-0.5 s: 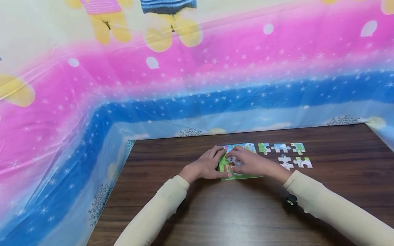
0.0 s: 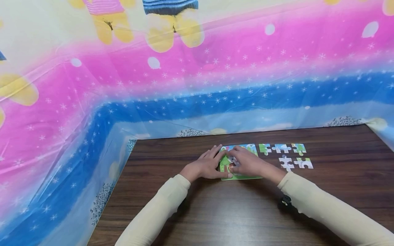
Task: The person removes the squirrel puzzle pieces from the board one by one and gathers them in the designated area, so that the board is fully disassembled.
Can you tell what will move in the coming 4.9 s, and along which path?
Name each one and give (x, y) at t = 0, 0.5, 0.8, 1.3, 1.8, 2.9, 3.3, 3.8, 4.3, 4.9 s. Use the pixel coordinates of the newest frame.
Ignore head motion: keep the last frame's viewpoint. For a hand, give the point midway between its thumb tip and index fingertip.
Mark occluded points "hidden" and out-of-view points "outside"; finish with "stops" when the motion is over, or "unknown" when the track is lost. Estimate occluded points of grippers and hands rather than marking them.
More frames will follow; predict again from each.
green and white puzzle edge piece: (227, 162) (228, 160) (228, 161) (228, 161) (229, 160) (230, 157) (250, 155) (267, 161) (268, 164) hidden
right hand: (223, 160) (223, 159) (224, 161) (227, 158) (227, 159) (228, 155) (246, 154) (264, 158) (264, 160) (249, 163)

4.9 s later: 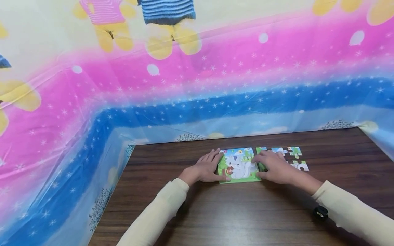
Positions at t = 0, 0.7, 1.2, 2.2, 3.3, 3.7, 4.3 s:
green and white puzzle corner piece: (253, 176) (254, 175) (254, 174) (253, 174) (253, 173) (256, 170) (297, 179)
right hand: (246, 166) (242, 168) (242, 168) (244, 167) (244, 168) (250, 166) (287, 174)

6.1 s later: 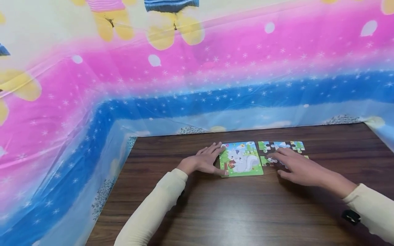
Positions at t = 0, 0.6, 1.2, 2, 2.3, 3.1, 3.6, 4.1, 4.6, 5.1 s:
white squirrel-body puzzle piece: (242, 169) (242, 169) (242, 170) (241, 168) (241, 167) (241, 165) (261, 164) (288, 175) (290, 177) (290, 179)
right hand: (265, 162) (240, 164) (237, 164) (235, 165) (235, 166) (235, 164) (255, 162) (280, 172) (281, 174) (266, 166)

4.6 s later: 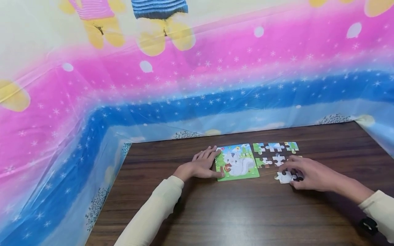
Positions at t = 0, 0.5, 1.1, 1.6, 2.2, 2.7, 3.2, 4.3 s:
green and brown puzzle corner piece: (225, 175) (225, 175) (225, 175) (225, 175) (225, 174) (225, 174) (226, 174) (266, 176)
right hand: (276, 175) (261, 168) (224, 169) (220, 166) (220, 169) (220, 168) (221, 169) (258, 171)

